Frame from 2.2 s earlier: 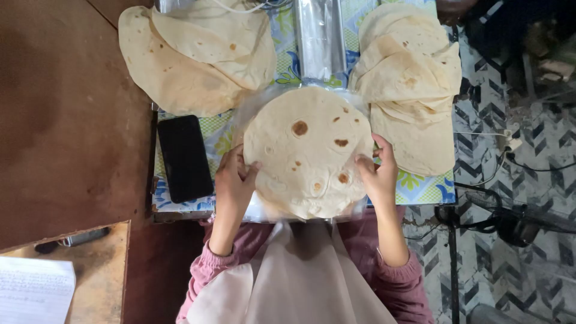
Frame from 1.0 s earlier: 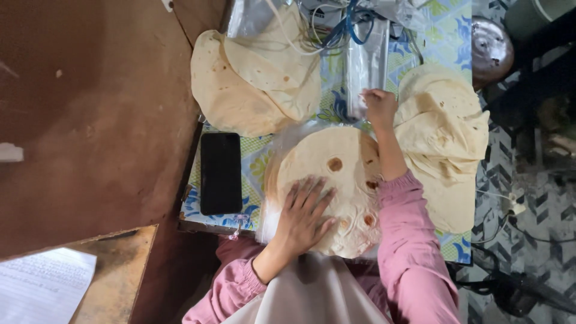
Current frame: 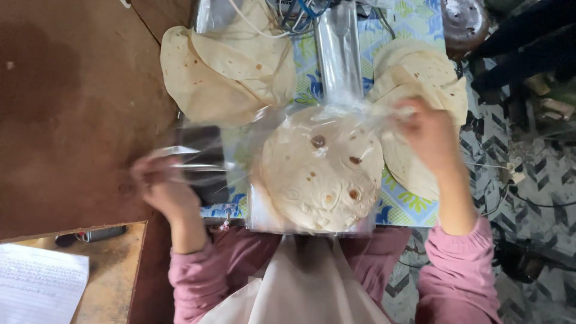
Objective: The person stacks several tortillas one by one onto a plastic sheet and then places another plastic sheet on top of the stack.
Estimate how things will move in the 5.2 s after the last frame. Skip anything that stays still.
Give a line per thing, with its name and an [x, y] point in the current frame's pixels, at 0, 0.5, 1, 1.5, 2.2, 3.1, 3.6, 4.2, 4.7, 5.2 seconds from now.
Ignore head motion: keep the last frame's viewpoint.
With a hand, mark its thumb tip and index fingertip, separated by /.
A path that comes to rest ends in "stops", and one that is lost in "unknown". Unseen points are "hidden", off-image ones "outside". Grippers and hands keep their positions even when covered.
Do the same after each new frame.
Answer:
clear plastic sheet: [337, 131] [421, 160] [495, 199] [469, 189] [348, 175] [321, 170] stops
clear plastic sheet: [212, 155] [249, 58] [247, 73] stops
left hand: [163, 162]/[162, 158] [284, 65]/[265, 32] [306, 152]/[300, 120] [308, 150]/[300, 119] [307, 178]/[309, 175] [274, 148]/[268, 130] [262, 169]/[253, 148] [263, 179]/[251, 164] [262, 196]/[245, 171] [316, 184]/[302, 143]
right hand: [389, 120]/[397, 106] [444, 171]/[431, 165] [521, 206]/[513, 201] [518, 182]/[503, 171] [436, 178]/[413, 151] [383, 181]/[396, 153] [380, 183]/[394, 159] [380, 186]/[389, 167] [377, 195]/[391, 171] [351, 175]/[363, 146]

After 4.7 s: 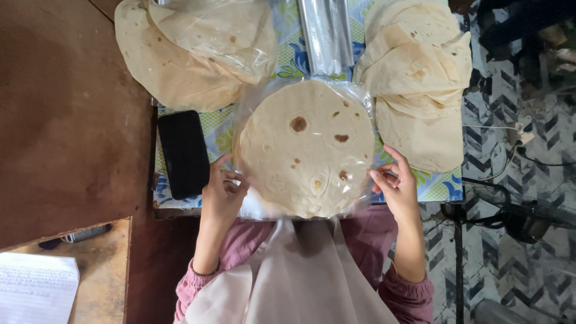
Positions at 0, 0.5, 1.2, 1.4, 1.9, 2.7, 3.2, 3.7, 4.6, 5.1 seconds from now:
pale creased tortilla: [412, 67] [412, 67] [410, 71] [407, 70] [444, 77] [382, 151] [307, 147] [315, 139] [320, 139] [318, 147]
left hand: [249, 181]/[230, 156] [305, 166]/[288, 123] [307, 166]/[290, 121] [307, 164]/[289, 120] [303, 168]/[290, 129] [304, 182]/[310, 170] [250, 170]/[276, 166] [263, 156]/[273, 141] [242, 130]/[260, 109] [257, 154]/[257, 117]
right hand: [371, 173]/[386, 147] [342, 155]/[355, 123] [438, 72]/[443, 63] [436, 70]/[438, 69] [515, 30]/[513, 38] [422, 140]/[419, 106] [388, 173]/[357, 170] [380, 155]/[373, 138] [404, 127]/[377, 113] [394, 144]/[376, 129]

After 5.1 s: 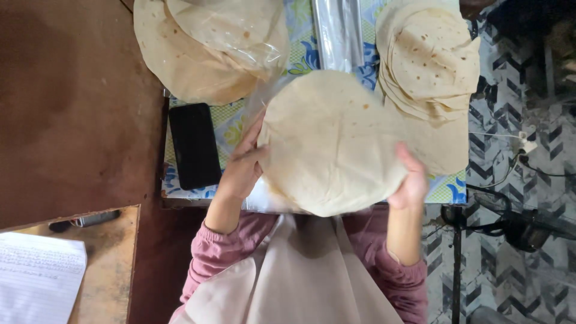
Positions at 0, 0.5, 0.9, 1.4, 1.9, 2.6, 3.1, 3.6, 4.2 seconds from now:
clear plastic sheet: [234, 40] [234, 40] [234, 40] [237, 47] [340, 220] [324, 173] [341, 157] [317, 151] [315, 149]
pale creased tortilla: [331, 144] [321, 148] stops
left hand: [268, 151]/[269, 114] [263, 149]/[264, 116] [290, 147]/[274, 113] [257, 40]/outside [330, 174]/[322, 217] [289, 138]/[323, 134] [284, 152]/[289, 151] [256, 157]/[258, 164] [255, 184]/[253, 176]
right hand: [403, 145]/[386, 130] [383, 146]/[368, 134] [372, 145]/[394, 119] [343, 160]/[359, 133] [349, 187]/[370, 138] [352, 173]/[341, 166] [407, 160]/[397, 160] [375, 151]/[404, 112] [380, 156]/[402, 128]

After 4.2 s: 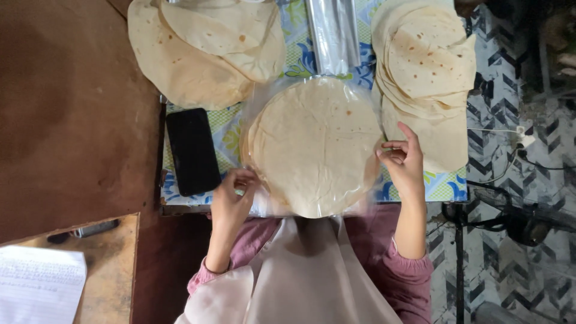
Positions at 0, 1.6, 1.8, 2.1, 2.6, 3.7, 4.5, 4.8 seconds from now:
tortilla with a large oval scorch mark: [430, 56] hidden [474, 165] [338, 156] [321, 149] [320, 147] [324, 154] [324, 154]
left hand: [254, 184]/[251, 176] [253, 158]/[241, 134] [276, 149]/[289, 126] [250, 135]/[301, 118] [273, 135]/[273, 101] [272, 161]/[251, 119] [295, 168]/[282, 131] [303, 171]/[282, 132]

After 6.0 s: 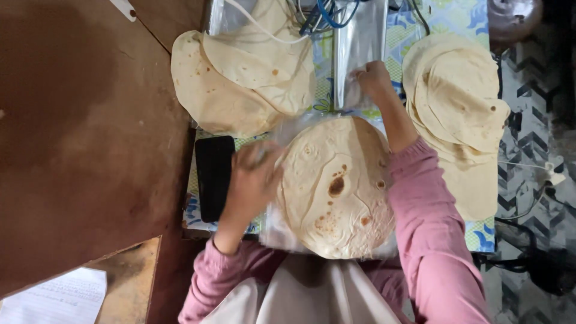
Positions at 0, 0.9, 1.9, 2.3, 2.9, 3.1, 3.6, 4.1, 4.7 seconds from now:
clear plastic sheet: [360, 67] [372, 68] [348, 170] [366, 188] [332, 181] stops
tortilla with three small brown spots: [464, 101] [464, 101] [464, 101] [464, 101] [464, 101] [464, 101] [464, 101] [459, 97] [491, 92]
bundle of clear plastic sheets: [360, 54] [373, 50] [342, 89] stops
left hand: [280, 167]/[283, 149] [364, 87]/[350, 37] [336, 167]/[334, 87] [310, 170]/[314, 160] [268, 187]/[267, 189] [269, 193]/[267, 194] [267, 201]/[267, 198] [261, 205]/[265, 199] [254, 214]/[256, 206]
right hand: [353, 73]/[367, 72] [355, 60]/[362, 74] [349, 185]/[342, 181] [427, 172]/[422, 179] [396, 192]/[411, 169] [397, 194]/[414, 173] [391, 216]/[406, 185] [436, 111]/[445, 100] [521, 115]/[516, 114]

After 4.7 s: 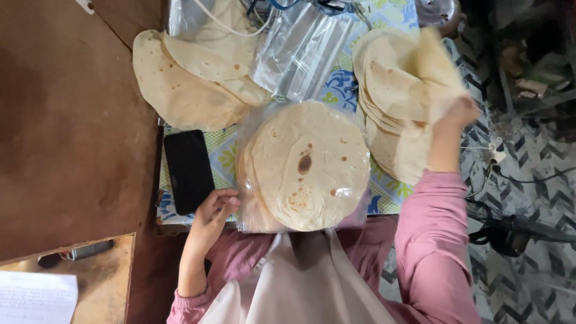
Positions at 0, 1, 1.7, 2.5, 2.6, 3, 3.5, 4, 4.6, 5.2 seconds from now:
tortilla with three small brown spots: [437, 76] [370, 123] [317, 148] [313, 160] [313, 159] [316, 161] [310, 166] [306, 164] stops
left hand: [233, 203]/[235, 196] [309, 147]/[305, 134] [271, 165]/[281, 159] [265, 206]/[265, 201] [266, 202]/[266, 199] [263, 197]/[263, 196] [263, 171]/[261, 169] [297, 149]/[289, 121] [311, 140]/[313, 109] [291, 119]/[291, 108]
right hand: [464, 96]/[460, 95] [455, 112]/[459, 111] [383, 176]/[379, 173] [347, 215]/[345, 210] [367, 195]/[367, 189] [366, 177]/[381, 158] [354, 185]/[372, 158] [301, 185]/[321, 142] [300, 184]/[319, 141] [323, 122]/[321, 104]

